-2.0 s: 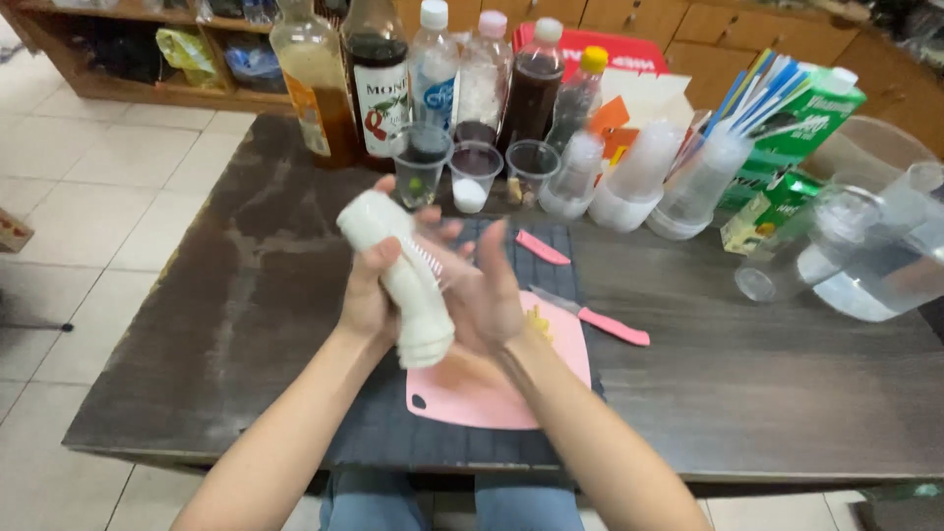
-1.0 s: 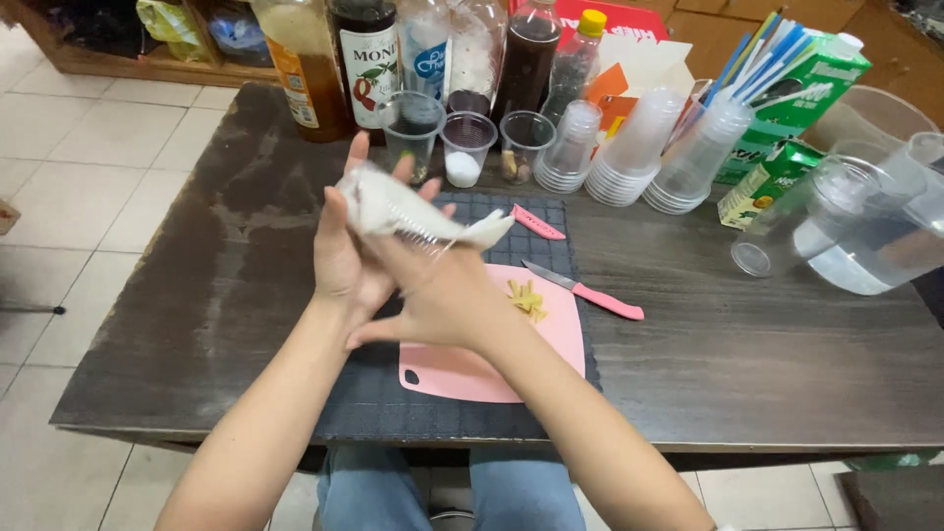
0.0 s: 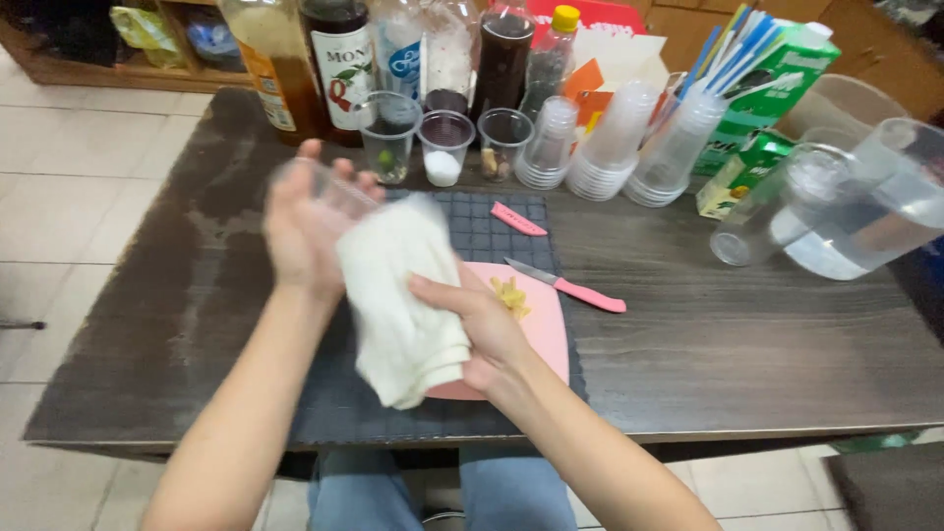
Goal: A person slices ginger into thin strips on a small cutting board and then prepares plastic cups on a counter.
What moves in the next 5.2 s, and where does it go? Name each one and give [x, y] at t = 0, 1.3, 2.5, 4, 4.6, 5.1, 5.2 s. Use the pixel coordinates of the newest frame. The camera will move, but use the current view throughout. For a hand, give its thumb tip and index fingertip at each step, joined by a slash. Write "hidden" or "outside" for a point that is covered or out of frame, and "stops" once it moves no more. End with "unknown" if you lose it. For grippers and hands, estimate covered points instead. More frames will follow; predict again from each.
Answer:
white folded cloth: [401, 301] [686, 315] [694, 311] stops
clear plastic cup: [317, 204] [317, 219] [471, 174] [441, 199] stops
left hand: [299, 167]/[313, 144] [265, 159]/[290, 161] [369, 167]/[379, 158] [445, 219]/[397, 152] [442, 224]/[375, 139] [434, 250]/[422, 250] [446, 295]/[447, 273]
right hand: [414, 277]/[427, 221] [722, 309]/[761, 249] [506, 176]/[479, 140] [441, 223]/[441, 183] [486, 180]/[492, 161] [558, 284]/[555, 266] [561, 284]/[555, 265]

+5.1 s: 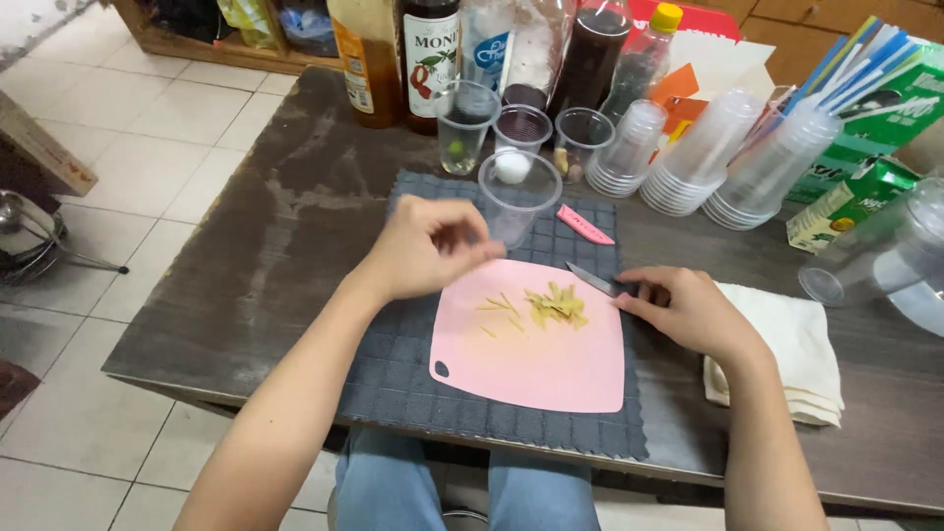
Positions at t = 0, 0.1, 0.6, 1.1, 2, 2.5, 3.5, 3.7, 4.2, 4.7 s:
pink-handled paring knife: [619, 292] [622, 293] [633, 290] [639, 271] [531, 356] [527, 354] [504, 338] [503, 336] [503, 341] [507, 343]
left hand: [498, 247]/[486, 245] [504, 295]/[507, 273] [497, 308]/[501, 297] [484, 309]/[479, 300] [471, 304]/[468, 313] [459, 303]/[457, 316] [463, 314]/[467, 306] [465, 315]/[468, 307] [460, 313]/[464, 318] [458, 315]/[460, 321]
right hand: [621, 299]/[619, 280] [625, 300]/[619, 279] [635, 298]/[627, 276] [640, 286]/[636, 261] [541, 373]/[522, 334] [545, 386]/[525, 346] [514, 362]/[507, 337] [513, 361]/[506, 337] [514, 385]/[506, 334] [522, 377]/[510, 335]

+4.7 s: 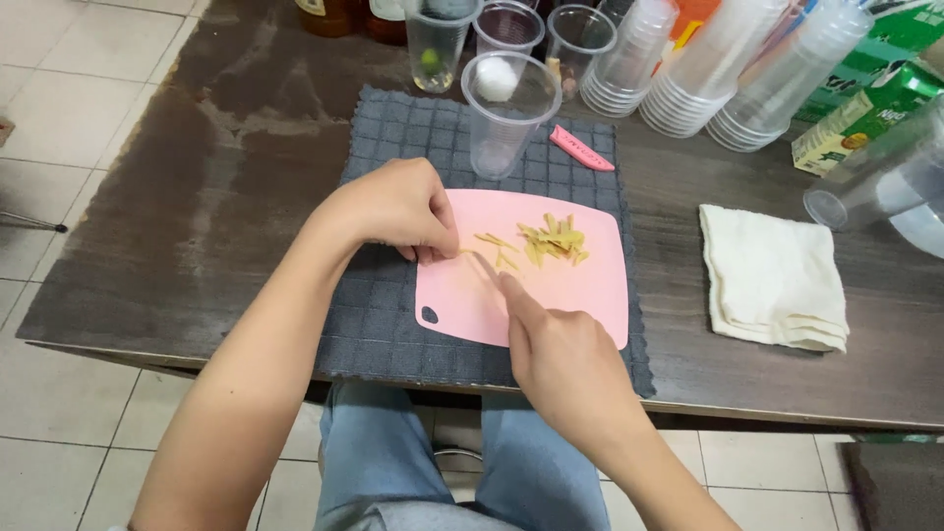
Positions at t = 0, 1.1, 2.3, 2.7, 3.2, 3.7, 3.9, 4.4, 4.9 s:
pink-handled paring knife: [499, 283] [484, 279] [523, 278] [505, 291] [508, 287] [539, 253] [593, 158] [576, 141] [577, 284]
thin ginger strip: [465, 252] [459, 253] [460, 245] [463, 249] [461, 245] [496, 201] [548, 91] [522, 132] [501, 165]
left hand: [444, 253]/[447, 259] [443, 257]/[447, 263] [443, 251]/[454, 242] [452, 243]/[458, 240] [449, 236]/[463, 238] [455, 176]/[469, 167] [494, 143]/[445, 43] [520, 176]/[460, 44] [439, 103]/[424, 81]
right hand: [519, 319]/[503, 273] [499, 322]/[487, 268] [539, 293]/[523, 263] [520, 287]/[502, 266] [516, 277]/[493, 262] [563, 251]/[537, 221] [602, 161]/[581, 133] [582, 146]/[572, 132] [587, 295]/[561, 268]

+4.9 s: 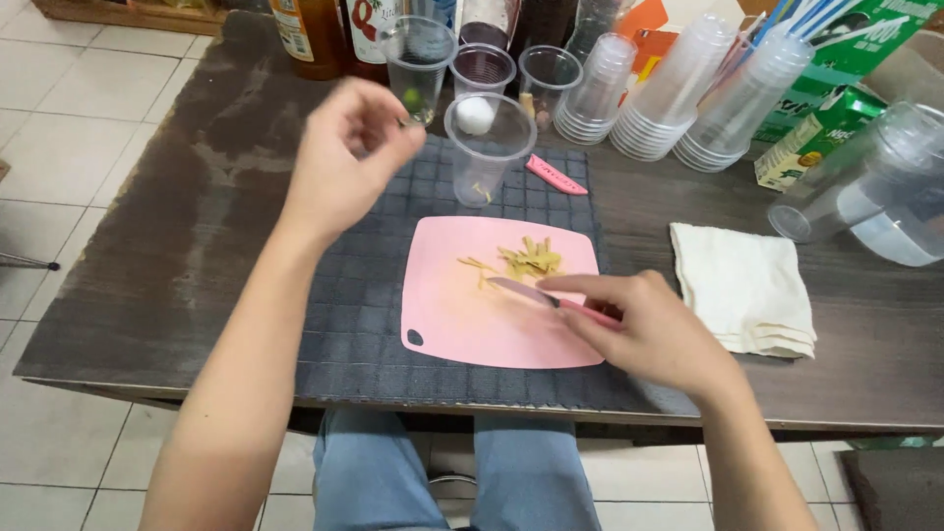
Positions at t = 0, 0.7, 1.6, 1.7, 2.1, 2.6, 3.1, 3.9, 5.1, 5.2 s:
pink-handled paring knife: [558, 302] [551, 318] [522, 302] [502, 305] [482, 309] [461, 300] [456, 298] [463, 295] [495, 293] [495, 294]
thin ginger strip: [481, 280] [481, 280] [459, 276] [453, 279] [446, 280] [442, 278] [444, 280] [445, 277] [463, 274] [462, 275]
left hand: [423, 141]/[408, 123] [471, 276]/[484, 271] [441, 285]/[440, 284] [435, 284]/[435, 283] [426, 276]/[432, 272] [429, 279]/[432, 279] [426, 280]/[430, 278] [427, 285]/[430, 281] [444, 263]/[451, 251] [458, 273]/[458, 265]
right hand: [567, 312]/[542, 288] [559, 328]/[539, 305] [533, 314]/[509, 281] [518, 320]/[493, 287] [500, 339]/[484, 302] [484, 349]/[471, 300] [480, 353]/[465, 301] [486, 349]/[474, 299] [516, 328]/[501, 291] [519, 332]/[500, 292]

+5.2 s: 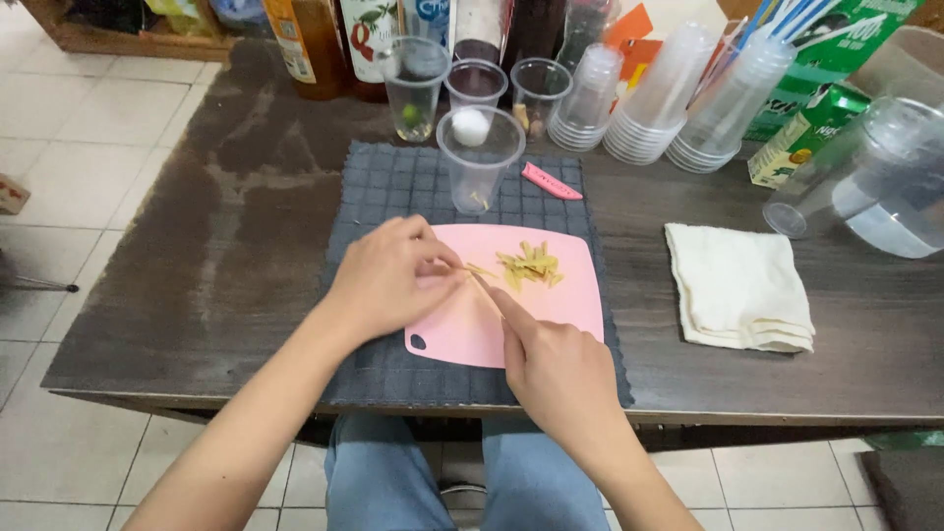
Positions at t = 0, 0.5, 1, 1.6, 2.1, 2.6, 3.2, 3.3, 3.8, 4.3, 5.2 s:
pink-handled paring knife: [490, 294] [481, 298] [470, 304] [468, 301] [482, 307] [472, 294] [461, 289] [465, 294] [485, 297] [513, 295] [486, 299]
thin ginger strip: [458, 276] [454, 282] [449, 284] [450, 282] [445, 274] [440, 266] [440, 266] [440, 266] hidden hidden hidden
left hand: [455, 275]/[454, 268] [429, 282]/[417, 297] [430, 284]/[425, 301] [431, 284]/[434, 299] [432, 274]/[442, 284] [421, 243]/[431, 234] [415, 242]/[427, 236] [416, 242]/[427, 236] [447, 265]/[454, 256] [451, 279]/[451, 287] [455, 282]/[448, 291]
right hand: [514, 329]/[495, 291] [508, 342]/[486, 293] [497, 347]/[472, 296] [503, 351]/[470, 295] [508, 341]/[482, 302] [493, 323]/[476, 286] [487, 321]/[470, 287] [490, 326]/[474, 292] [512, 332]/[495, 298] [535, 329]/[513, 288] [508, 348]/[492, 300]

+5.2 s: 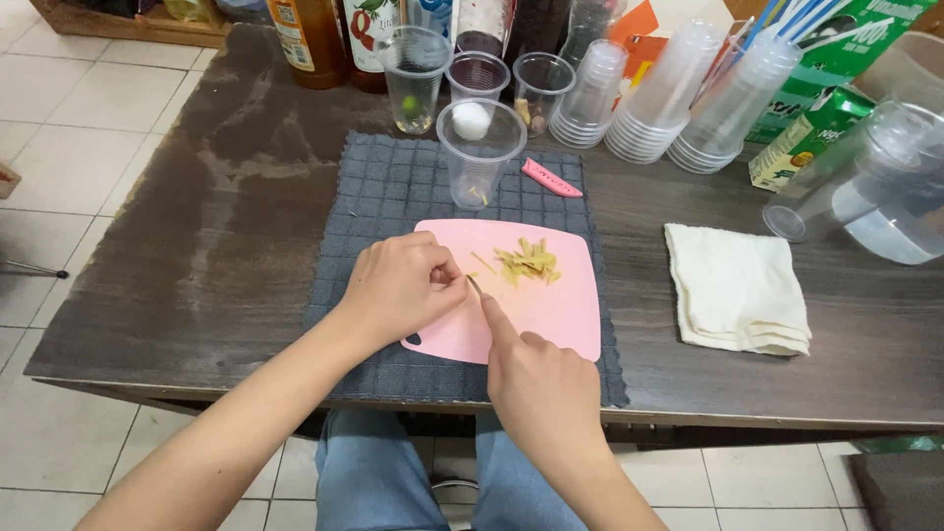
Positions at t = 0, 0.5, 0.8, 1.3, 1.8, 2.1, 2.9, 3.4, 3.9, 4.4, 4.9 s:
pink-handled paring knife: [482, 296] [479, 294] [489, 304] [485, 294] [482, 304] [477, 304] [475, 305] [498, 310] [495, 295] [477, 287] [492, 308]
thin ginger strip: [470, 276] [471, 277] [470, 279] [474, 272] [462, 284] [462, 284] [465, 283] [464, 284] [472, 280] [452, 265] [449, 263]
left hand: [452, 279]/[444, 288] [454, 281]/[443, 291] [450, 279]/[439, 291] [447, 261]/[452, 269] [445, 278]/[452, 282] [443, 284]/[449, 293] [442, 287]/[446, 294] [446, 283]/[447, 278] [459, 286]/[456, 265] [437, 254]/[444, 245] [429, 263]/[436, 257]
right hand: [504, 347]/[489, 298] [507, 357]/[483, 296] [510, 358]/[496, 307] [507, 348]/[492, 295] [505, 359]/[489, 305] [500, 360]/[485, 305] [495, 363]/[483, 312] [521, 360]/[508, 311] [515, 331]/[504, 296] [497, 322]/[483, 286] [499, 320]/[489, 290]

